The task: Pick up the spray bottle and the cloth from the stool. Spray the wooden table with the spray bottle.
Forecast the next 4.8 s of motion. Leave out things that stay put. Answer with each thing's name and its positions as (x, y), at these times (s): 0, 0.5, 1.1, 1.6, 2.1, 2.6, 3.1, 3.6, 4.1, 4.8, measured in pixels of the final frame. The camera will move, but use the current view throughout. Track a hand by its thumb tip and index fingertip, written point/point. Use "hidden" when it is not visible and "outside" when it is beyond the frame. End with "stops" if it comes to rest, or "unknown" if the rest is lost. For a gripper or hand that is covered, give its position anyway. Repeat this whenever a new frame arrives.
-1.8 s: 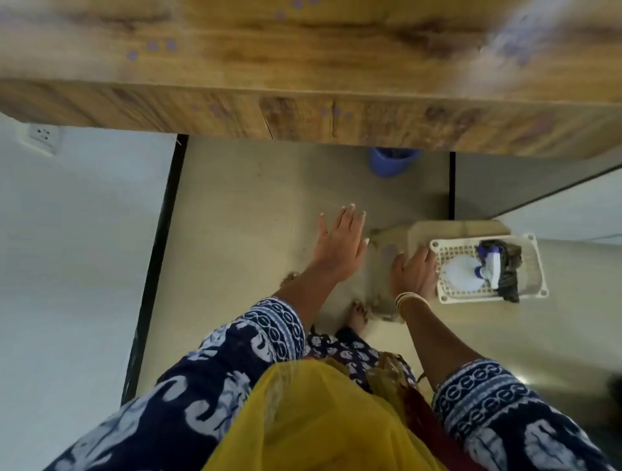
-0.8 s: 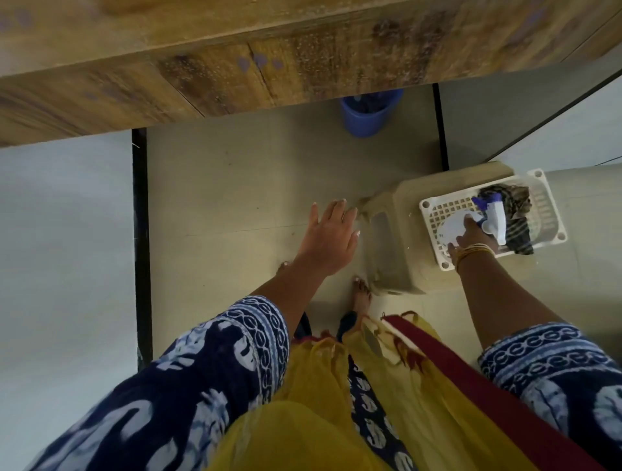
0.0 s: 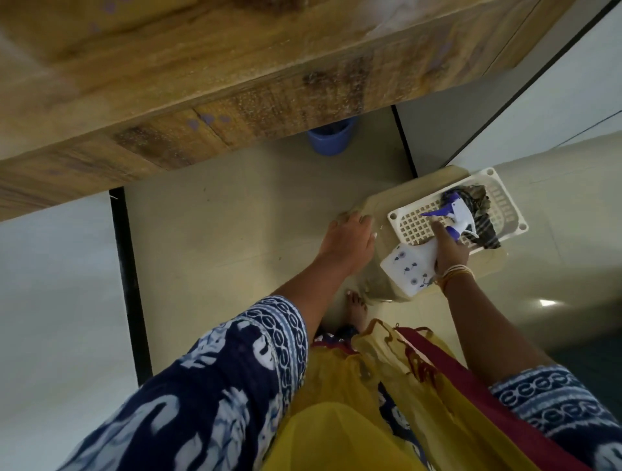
white spray bottle with blue trigger: (425, 255) (432, 264) (448, 260) (443, 256) (334, 247) (195, 278) outside outside outside outside
brown and black striped cloth: (479, 214) (479, 214) (477, 209) (443, 200) (294, 197) (109, 252) outside outside outside outside
left hand: (371, 232)/(367, 222) (417, 212)/(427, 201) (457, 216)/(481, 201) (452, 190)/(437, 202) (297, 195)/(294, 195) (105, 232)/(131, 240) outside outside outside outside
right hand: (433, 219)/(437, 229) (443, 239)/(437, 241) (461, 237)/(452, 240) (454, 219)/(438, 226) (327, 199)/(317, 211) (151, 235)/(151, 242) outside outside outside outside

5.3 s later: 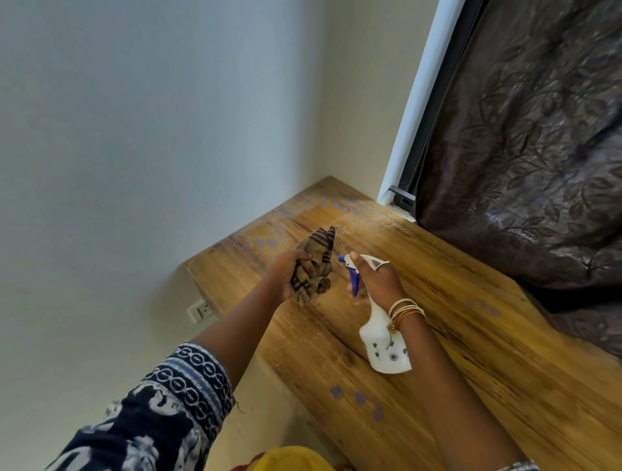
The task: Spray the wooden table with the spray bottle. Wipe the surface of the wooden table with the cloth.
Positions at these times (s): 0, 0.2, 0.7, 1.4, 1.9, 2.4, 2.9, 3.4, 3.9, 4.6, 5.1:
white spray bottle with blue trigger: (379, 322) (380, 322) (385, 318) (391, 320) (398, 322) (455, 324) (463, 316) (471, 323) stops
brown and black striped cloth: (313, 265) (312, 263) (314, 260) (318, 260) (325, 261) (352, 273) (369, 282) (371, 282) (365, 261) (308, 244) (364, 198)
left hand: (311, 261)/(318, 261) (312, 258)/(316, 259) (312, 255)/(317, 255) (318, 254)/(324, 256) (324, 257)/(330, 261) (349, 269)/(357, 268) (367, 274)/(375, 279) (369, 271)/(377, 275) (362, 250)/(371, 256) (298, 236)/(309, 237) (279, 217)/(285, 212)
right hand: (353, 253)/(349, 272) (355, 252)/(351, 274) (362, 247)/(356, 262) (365, 249)/(357, 264) (380, 250)/(370, 261) (468, 257)/(450, 260) (481, 274)/(476, 274) (529, 249)/(503, 255) (417, 224)/(406, 231) (306, 239)/(310, 239) (349, 205)/(365, 207)

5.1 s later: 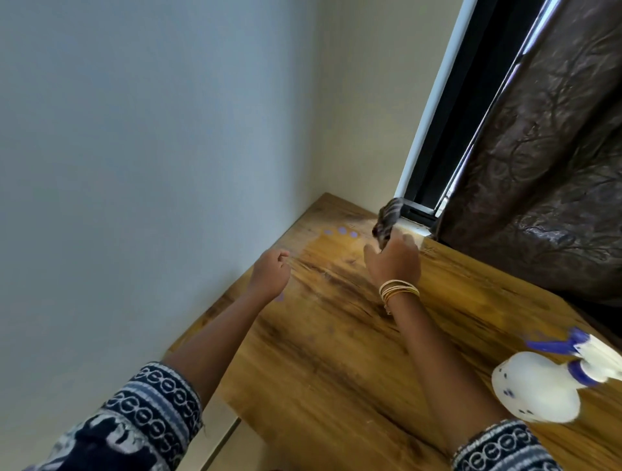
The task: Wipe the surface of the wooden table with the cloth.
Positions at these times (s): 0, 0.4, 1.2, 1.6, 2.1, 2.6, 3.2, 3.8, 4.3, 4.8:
brown and black striped cloth: (387, 228) (368, 267) (331, 236) (393, 245) (354, 214) (345, 211) (334, 207) (339, 211) (370, 242) (411, 249)
left hand: (283, 263)/(288, 253) (301, 248)/(296, 241) (320, 249)/(304, 226) (322, 250)/(302, 224) (312, 256)/(291, 231) stops
right hand: (371, 240)/(388, 238) (339, 265)/(346, 248) (320, 237)/(313, 223) (370, 233)/(383, 222) (339, 214)/(341, 199) (332, 212)/(332, 196) (324, 209)/(329, 197) (327, 209)/(329, 196) (348, 229)/(356, 215) (395, 244)/(412, 233)

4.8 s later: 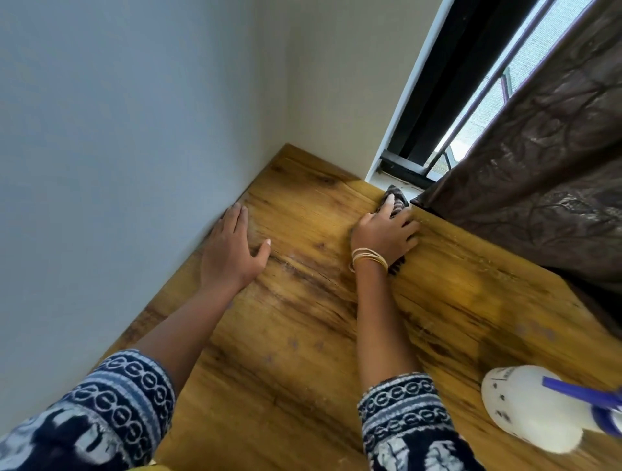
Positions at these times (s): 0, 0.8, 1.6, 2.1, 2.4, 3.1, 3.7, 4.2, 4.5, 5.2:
brown and black striped cloth: (395, 223) (353, 215) (403, 226) (396, 221) (379, 227) (341, 228) (296, 181) (236, 271) (298, 171) (223, 296)
left hand: (267, 241)/(240, 207) (267, 240)/(240, 207) (268, 240)/(240, 205) (181, 308)/(168, 285) (156, 392)/(139, 375) (97, 397)/(124, 397) (97, 397)/(125, 404) (94, 398)/(126, 405) (97, 397)/(132, 406) (98, 395)/(130, 403)
right hand: (376, 218)/(396, 202) (333, 212)/(355, 187) (386, 219)/(408, 205) (378, 218)/(395, 201) (363, 227)/(376, 207) (307, 231)/(314, 207) (287, 187)/(284, 165) (229, 289)/(195, 282) (286, 177)/(285, 155) (204, 315)/(181, 294)

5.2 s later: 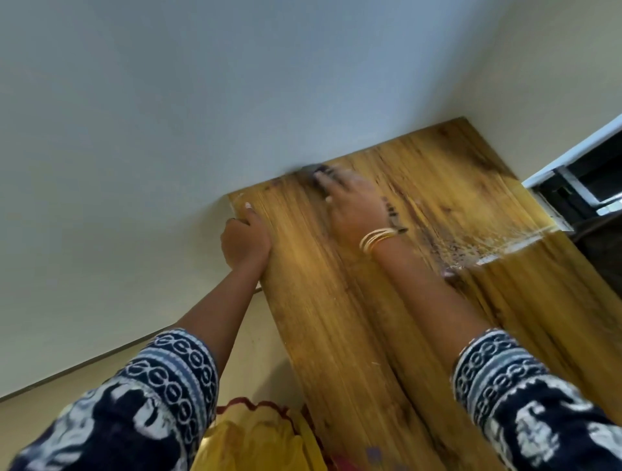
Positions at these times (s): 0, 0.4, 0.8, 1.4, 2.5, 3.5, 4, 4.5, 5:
brown and black striped cloth: (350, 196) (427, 185) (300, 209) (265, 220) (435, 184) (361, 211) (465, 215) (316, 292) (466, 257)
left hand: (243, 204)/(249, 228) (243, 204)/(247, 228) (238, 215)/(246, 221) (224, 242)/(246, 231) (255, 253)/(233, 211) (251, 258)/(237, 219) (255, 265)/(257, 229) stops
right hand: (330, 201)/(323, 176) (401, 173)/(415, 153) (282, 215)/(271, 193) (242, 232)/(236, 206) (416, 187)/(431, 167) (326, 215)/(330, 190) (447, 214)/(457, 192) (290, 306)/(282, 274) (437, 253)/(454, 231)

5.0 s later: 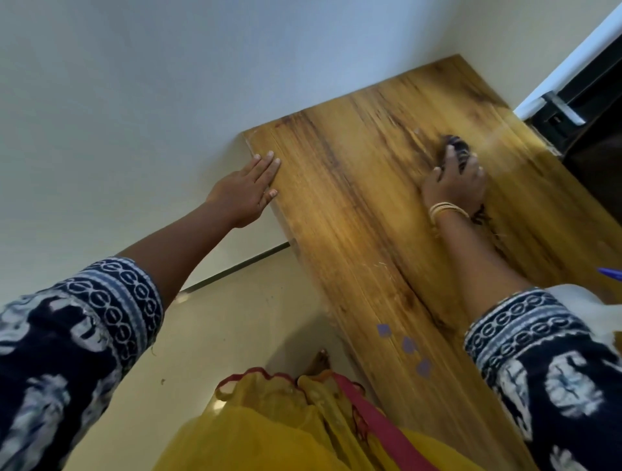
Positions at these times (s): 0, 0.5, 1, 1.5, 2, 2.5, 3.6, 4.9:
brown and black striped cloth: (462, 175) (372, 203) (343, 204) (502, 149) (295, 143) (423, 145) (448, 115) (509, 126)
left hand: (274, 189)/(274, 158) (275, 188)/(274, 156) (274, 189)/(275, 156) (274, 189)/(272, 157) (275, 193)/(265, 164) (356, 141)/(356, 127) (375, 138)/(380, 121) (376, 136)/(381, 122)
right hand: (436, 174)/(451, 154) (366, 203)/(359, 178) (320, 208)/(318, 182) (478, 147)/(497, 131) (280, 154)/(263, 140) (394, 149)/(395, 131) (430, 104)/(439, 85) (491, 120)/(513, 111)

